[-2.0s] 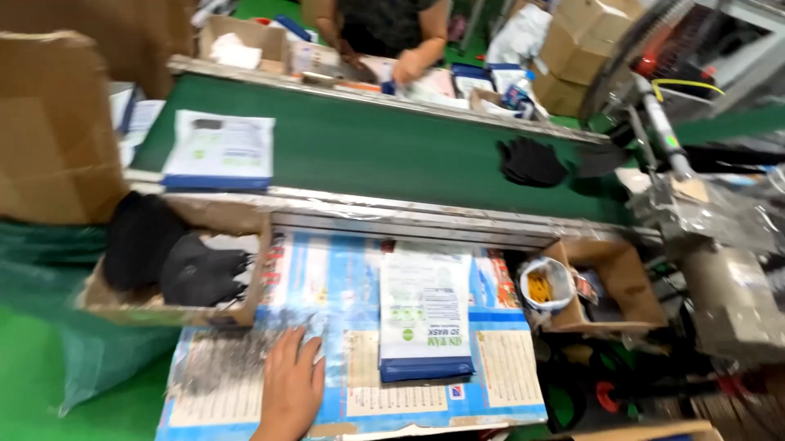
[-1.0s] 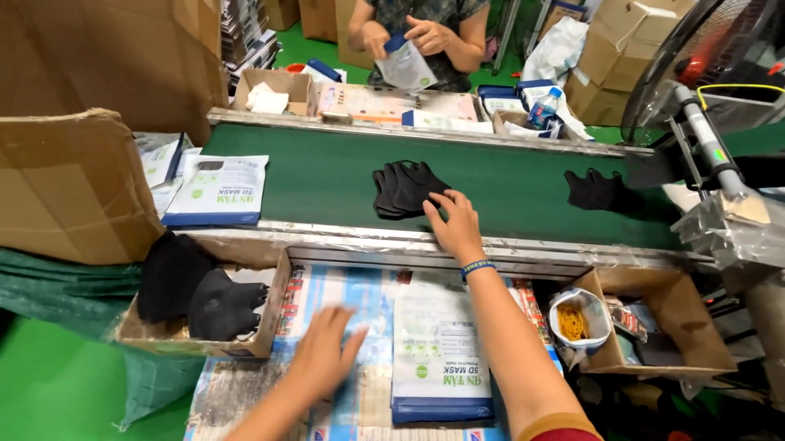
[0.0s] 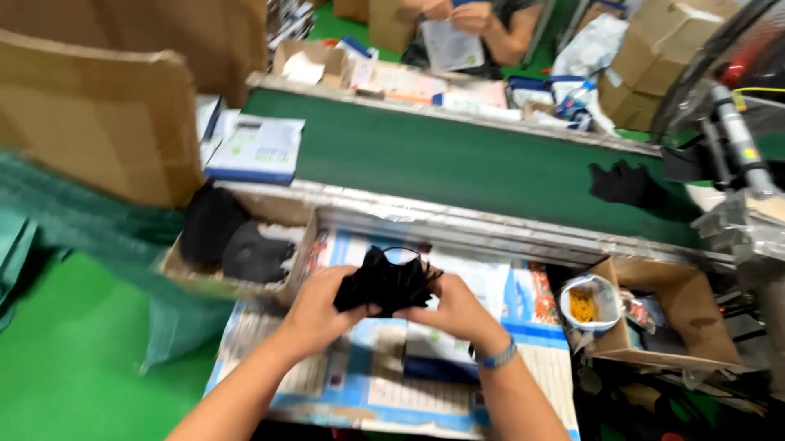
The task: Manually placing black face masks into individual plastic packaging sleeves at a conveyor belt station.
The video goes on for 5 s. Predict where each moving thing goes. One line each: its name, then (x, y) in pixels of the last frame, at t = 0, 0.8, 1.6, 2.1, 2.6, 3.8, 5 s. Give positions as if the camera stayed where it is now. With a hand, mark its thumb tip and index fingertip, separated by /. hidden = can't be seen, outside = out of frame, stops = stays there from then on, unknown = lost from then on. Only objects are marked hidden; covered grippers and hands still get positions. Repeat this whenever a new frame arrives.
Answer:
stack of black face masks: (388, 282) (350, 345) (441, 430) outside (405, 393) hidden hidden
white and blue plastic mask sleeve: (451, 328) (451, 328) (451, 328) (464, 320) (459, 362) (388, 413) (440, 413)
left hand: (375, 312)/(367, 274) (342, 353)/(341, 321) (428, 429)/(430, 407) outside (407, 378)/(423, 355) (415, 426)/(436, 378) (424, 399)/(407, 395)
right hand: (400, 316)/(395, 285) (356, 360)/(364, 332) (468, 374)/(467, 359) (453, 365)/(436, 348) (448, 350)/(434, 341) outside/(373, 396) (469, 379)/(465, 376)

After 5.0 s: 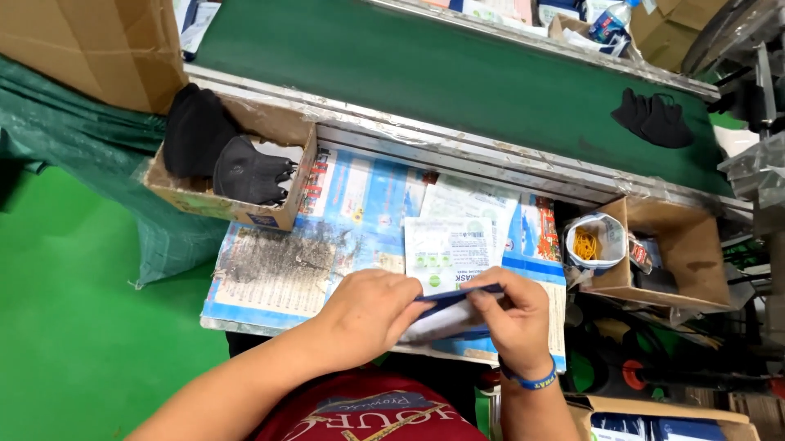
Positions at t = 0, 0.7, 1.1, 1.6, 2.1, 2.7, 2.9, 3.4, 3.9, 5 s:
stack of black face masks: (654, 119) (654, 119) (654, 119) (654, 119) (654, 119) (654, 119) (654, 119) (545, 90) (438, 77) (354, 282)
white and blue plastic mask sleeve: (448, 315) outside outside outside outside outside outside outside outside hidden
white and blue plastic mask sleeve: (450, 260) (450, 260) (465, 237) (472, 239) stops
left hand: (426, 307)/(409, 302) (404, 276)/(383, 230) (441, 246)/(428, 204) (365, 248)/(353, 205) (356, 257)/(351, 227) (353, 261)/(350, 235) (353, 261)/(350, 234) (352, 265)/(348, 241) (395, 125)/(380, 110) (349, 295)/(347, 246)
right hand: (470, 292)/(466, 289) (497, 322)/(526, 302) (479, 293)/(504, 275) (510, 290)/(518, 267) (429, 268)/(424, 245) (437, 276)/(426, 264) (433, 274)/(423, 258) (531, 114)/(550, 112) (452, 104)/(476, 92) (357, 300)/(373, 265)

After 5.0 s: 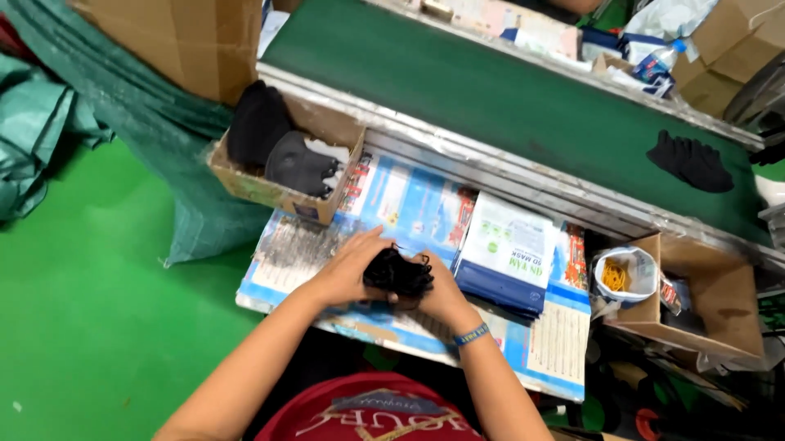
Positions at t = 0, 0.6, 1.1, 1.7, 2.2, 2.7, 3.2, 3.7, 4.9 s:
stack of black face masks: (397, 272) (403, 290) (480, 356) (488, 289) (430, 256) hidden hidden hidden hidden
white and blue plastic mask sleeve: (507, 252) (507, 252) (509, 249) (520, 261) (505, 273) (437, 371) (459, 357) (491, 358) (378, 16)
left hand: (385, 289)/(389, 240) (375, 295)/(381, 288) (482, 346)/(483, 316) (476, 280)/(495, 265) (448, 257)/(452, 253) (444, 387)/(455, 374) (450, 336)/(443, 320) (456, 336)/(444, 336) unknown
right hand: (392, 295)/(411, 263) (520, 291)/(516, 282) (514, 283)/(515, 279) (523, 268)/(510, 259) (442, 290)/(451, 251) (431, 373)/(427, 328) (467, 333)/(466, 328) (541, 329)/(534, 322) unknown

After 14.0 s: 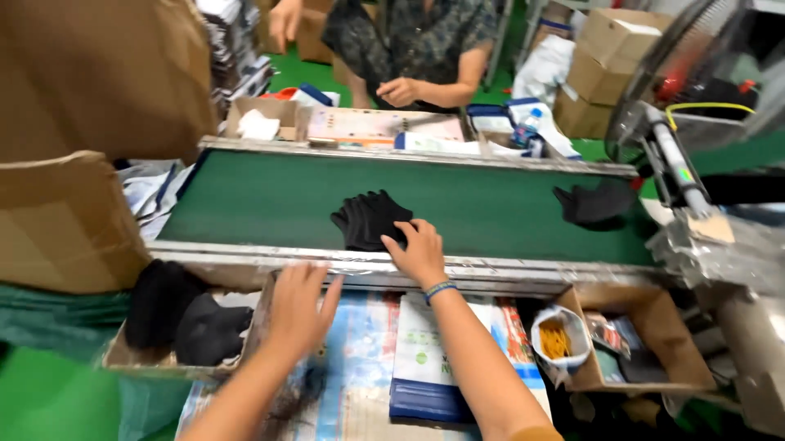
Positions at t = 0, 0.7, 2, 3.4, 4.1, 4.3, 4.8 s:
stack of black face masks: (372, 220) (375, 318) outside (390, 430) hidden hidden hidden
white and blue plastic mask sleeve: (435, 359) (435, 359) (446, 362) (438, 410) outside outside outside
left hand: (335, 286)/(323, 269) (369, 338)/(342, 270) outside/(441, 412) (397, 427)/(408, 413) outside outside outside
right hand: (384, 242)/(397, 225) (403, 336)/(393, 296) (455, 414)/(450, 401) outside/(396, 414) outside outside outside

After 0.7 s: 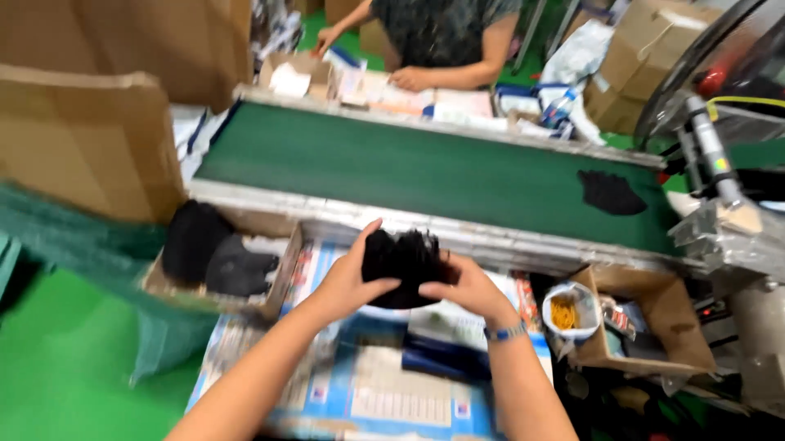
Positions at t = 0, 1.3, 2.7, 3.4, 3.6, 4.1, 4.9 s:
stack of black face masks: (401, 266) (436, 425) (397, 372) hidden hidden hidden hidden
white and blue plastic mask sleeve: (449, 337) (459, 320) (450, 357) outside outside outside (274, 158)
left hand: (394, 282)/(376, 216) (434, 417)/(447, 365) (404, 370)/(416, 360) outside outside/(425, 427) outside (275, 236)/(286, 235)
right hand: (425, 287)/(420, 250) (459, 368)/(457, 357) (413, 393)/(410, 355) outside (452, 427)/(447, 409) (500, 422)/(502, 418) (561, 393)/(553, 383)

